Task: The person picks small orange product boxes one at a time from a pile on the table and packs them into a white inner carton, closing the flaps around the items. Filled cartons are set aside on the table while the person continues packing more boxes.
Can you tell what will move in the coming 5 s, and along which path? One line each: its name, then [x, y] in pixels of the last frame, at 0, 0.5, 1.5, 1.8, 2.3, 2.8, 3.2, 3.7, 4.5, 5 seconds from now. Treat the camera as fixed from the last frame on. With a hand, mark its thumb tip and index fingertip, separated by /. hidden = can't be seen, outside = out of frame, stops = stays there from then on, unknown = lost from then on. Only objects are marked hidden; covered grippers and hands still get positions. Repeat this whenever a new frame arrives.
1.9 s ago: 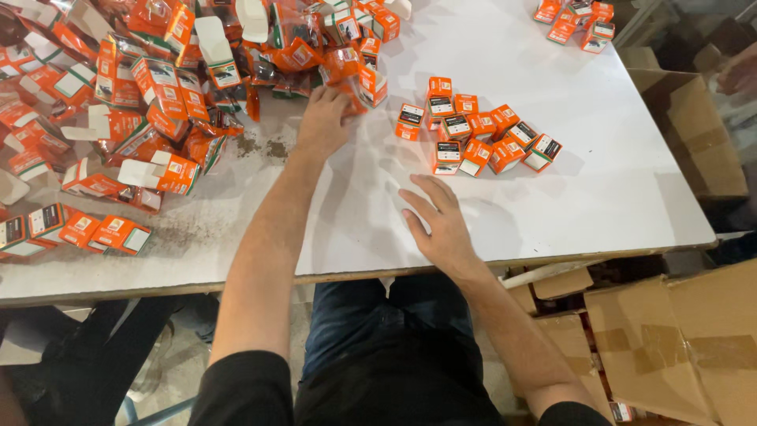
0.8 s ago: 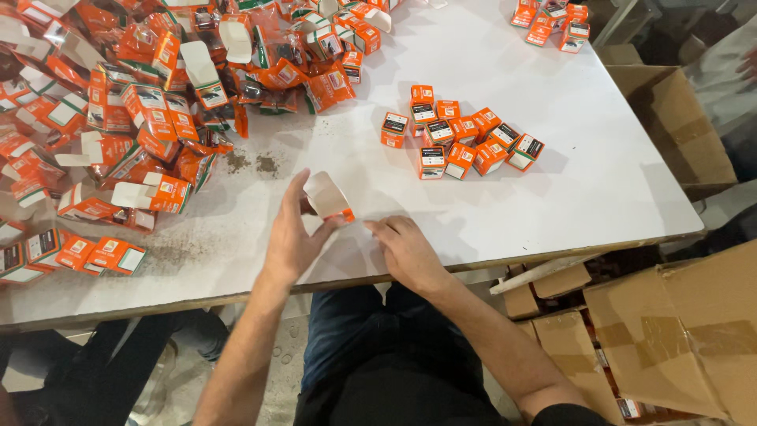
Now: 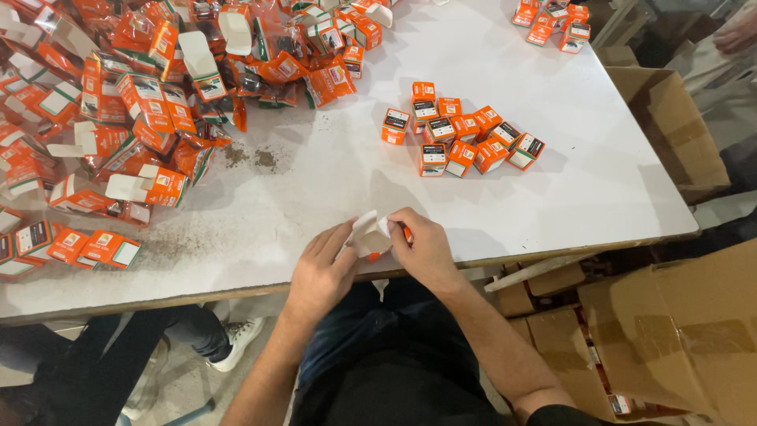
small orange carton: [371, 237] [376, 240] [372, 231] [373, 233] [379, 227] [382, 234] [387, 235] [383, 236] [448, 62] [448, 62]
orange plastic packet: [407, 234] [419, 233] [368, 241] [364, 237] [372, 234] hidden hidden hidden hidden hidden
left hand: [359, 259]/[352, 248] [375, 257]/[360, 224] [371, 255]/[361, 226] [368, 257]/[354, 230] [369, 254]/[367, 235] [362, 260]/[359, 242] [362, 266]/[348, 243] [369, 269]/[367, 262] outside outside
right hand: [391, 226]/[393, 221] [406, 259]/[407, 220] [373, 237]/[371, 226] [371, 253]/[373, 234] [380, 246]/[387, 214] [379, 247]/[376, 220] [376, 255]/[371, 238] [381, 267]/[373, 249] [385, 64]/[393, 31] [289, 10]/outside

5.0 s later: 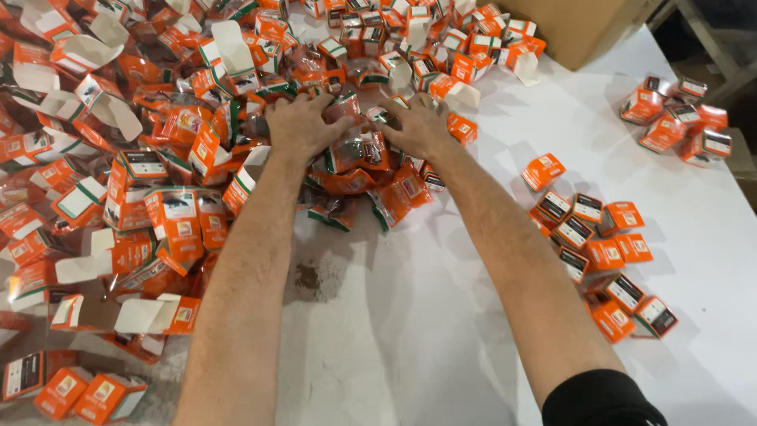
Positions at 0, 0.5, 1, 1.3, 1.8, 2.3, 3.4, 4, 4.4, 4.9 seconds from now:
orange plastic packet: [400, 195] [443, 335] outside outside outside outside outside outside outside outside
orange plastic packet: hidden [332, 363] [322, 385] stops
bunch of orange packets and cartons: [352, 136] [378, 316] [372, 336] stops
left hand: [364, 116]/[339, 80] [409, 304]/[396, 250] outside outside outside outside outside outside outside outside
right hand: [364, 127]/[372, 97] [425, 290]/[435, 251] outside outside outside outside outside outside outside outside

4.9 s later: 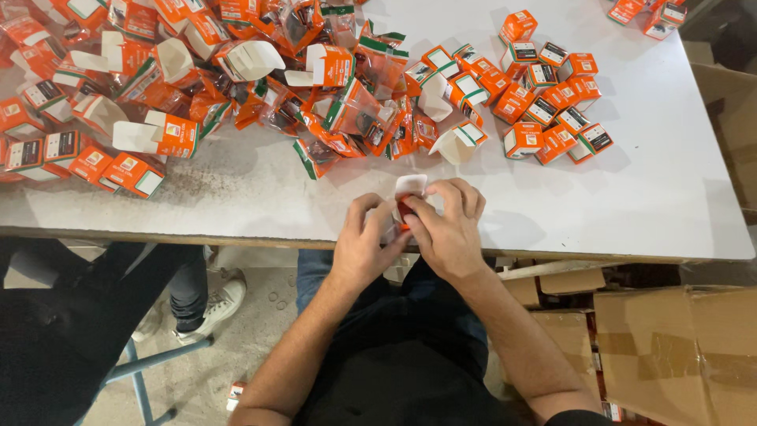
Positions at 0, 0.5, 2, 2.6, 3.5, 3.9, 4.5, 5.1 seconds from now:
small orange carton: [408, 207] [419, 211] [416, 221] [549, 168] stops
orange plastic packet: [406, 209] [421, 214] hidden hidden hidden hidden hidden hidden
small orange carton: [458, 142] [458, 142] [458, 142] [458, 142] [469, 136] [412, 232] [416, 224] [418, 213]
orange plastic packet: [317, 155] [317, 155] [317, 155] [319, 132] [412, 203] [451, 234] [438, 232] [446, 215]
left hand: [407, 232]/[392, 203] [408, 236]/[411, 212] [409, 242]/[408, 218] [332, 145]/[336, 127] [458, 157]/[458, 142] [409, 251]/[407, 234] [406, 229]/[412, 208] [420, 236]/[405, 219]
right hand: [409, 220]/[409, 200] [432, 221]/[435, 196] [418, 230]/[416, 215] [507, 190]/[520, 168] [423, 241]/[432, 238] [433, 235]/[449, 207] [418, 230]/[426, 209] [436, 214]/[436, 188]

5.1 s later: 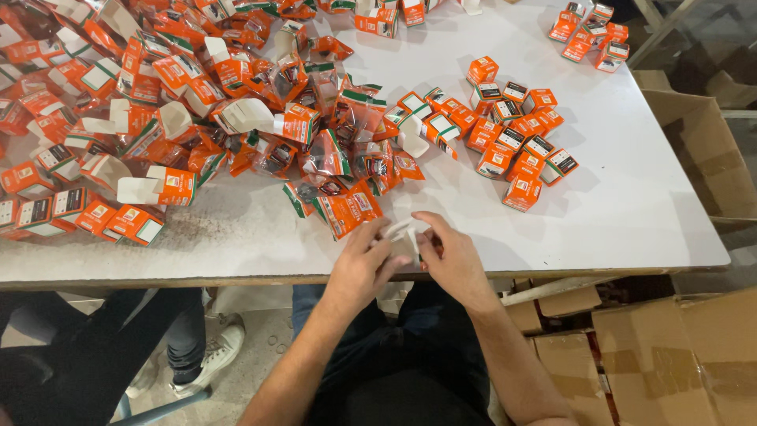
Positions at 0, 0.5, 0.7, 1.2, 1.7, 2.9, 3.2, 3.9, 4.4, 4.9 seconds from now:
small orange carton: [402, 241] [402, 234] [402, 232] [404, 235] [405, 235] [411, 246] [409, 246] [471, 163] stops
orange plastic packet: [431, 243] [441, 239] [431, 227] [400, 238] [397, 239] hidden hidden hidden hidden hidden
small orange carton: [408, 131] [408, 131] [408, 131] [408, 131] [408, 131] [408, 131] [408, 131] [408, 131] [408, 131] [432, 134]
orange plastic packet: [349, 208] [349, 208] [349, 208] [349, 208] [349, 208] [349, 208] [349, 208] [368, 207] [388, 253] [413, 257]
left hand: [402, 261]/[387, 246] [394, 258]/[391, 216] [396, 259]/[390, 213] [398, 258]/[390, 227] [395, 259]/[388, 231] [396, 263]/[387, 239] [398, 263]/[391, 239] [359, 244]/[357, 227] [391, 145]/[395, 134] [419, 154]/[427, 130]
right hand: [417, 240]/[415, 216] [442, 260]/[450, 225] [443, 247]/[438, 226] [402, 235]/[400, 223] [408, 248]/[420, 213] [409, 255]/[409, 234] [407, 256]/[407, 243] [414, 215]/[419, 183] [379, 252]/[391, 212] [411, 250]/[405, 225]

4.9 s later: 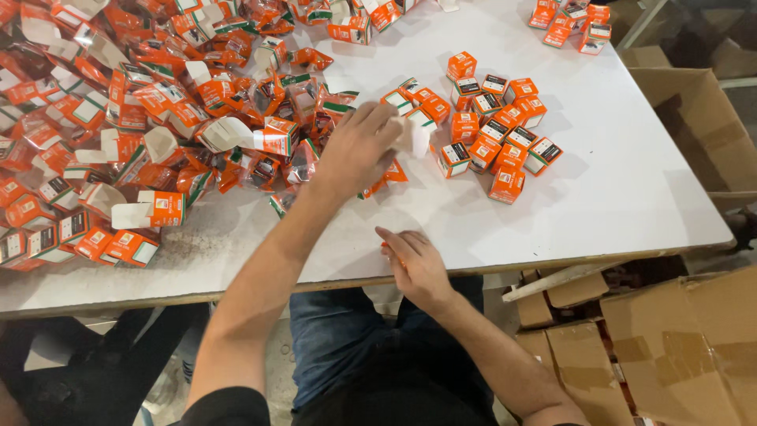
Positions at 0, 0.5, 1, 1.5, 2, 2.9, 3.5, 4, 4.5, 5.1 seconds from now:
small orange carton: [408, 135] [379, 239] [377, 247] [373, 238] [366, 234] [373, 237] [374, 237] [377, 245] stops
orange plastic packet: [396, 258] [411, 246] [412, 242] [412, 242] [366, 234] [373, 244] [375, 237] hidden hidden hidden
left hand: [390, 156]/[394, 132] [369, 252]/[362, 240] [379, 267]/[355, 245] [375, 264]/[354, 212] [365, 262]/[348, 217] [367, 266]/[354, 234] [363, 260]/[357, 249] [369, 260]/[352, 236] [369, 266]/[352, 239] [368, 263]/[359, 256]
right hand: [392, 252]/[384, 227] [391, 237]/[392, 228] [396, 240]/[392, 227] [401, 264]/[399, 234] [362, 245]/[358, 230] [372, 263]/[367, 240] [379, 255]/[372, 238] [380, 258]/[373, 241] [374, 264]/[375, 241] [378, 264]/[369, 250]

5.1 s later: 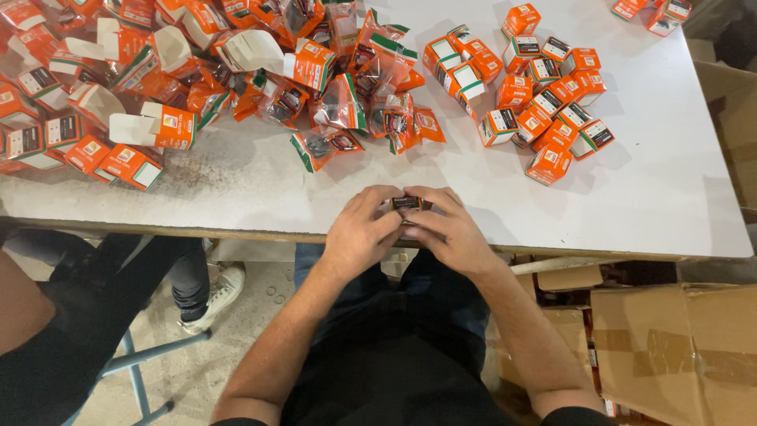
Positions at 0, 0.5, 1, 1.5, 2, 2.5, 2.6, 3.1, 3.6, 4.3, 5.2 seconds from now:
small orange carton: [407, 207] [433, 167] [459, 127] stops
small orange carton: [465, 83] [465, 83] [474, 77] [471, 68] [449, 159] [412, 212] [413, 209] [416, 200] [412, 196] [412, 199] [420, 196]
orange plastic packet: [427, 125] [423, 122] [440, 201] [444, 208] [463, 245] [447, 226] [450, 223] [451, 208] [419, 200] [413, 205] hidden
left hand: [402, 227]/[396, 218] [397, 223]/[395, 200] [461, 99]/[490, 81] [485, 78]/[514, 58] [467, 184]/[454, 154] [398, 231]/[402, 210] [397, 222]/[394, 206] [413, 222]/[414, 184] [413, 228]/[413, 182] [410, 229]/[411, 192] [413, 225]/[414, 197]
right hand: [412, 229]/[406, 213] [418, 134]/[430, 111] [437, 218]/[437, 195] [458, 219]/[451, 201] [451, 225]/[451, 210] [432, 215]/[438, 203] [435, 211]/[441, 204] [441, 229]/[447, 193] [437, 229]/[420, 200] [424, 217]/[418, 195] [428, 209]/[427, 191]

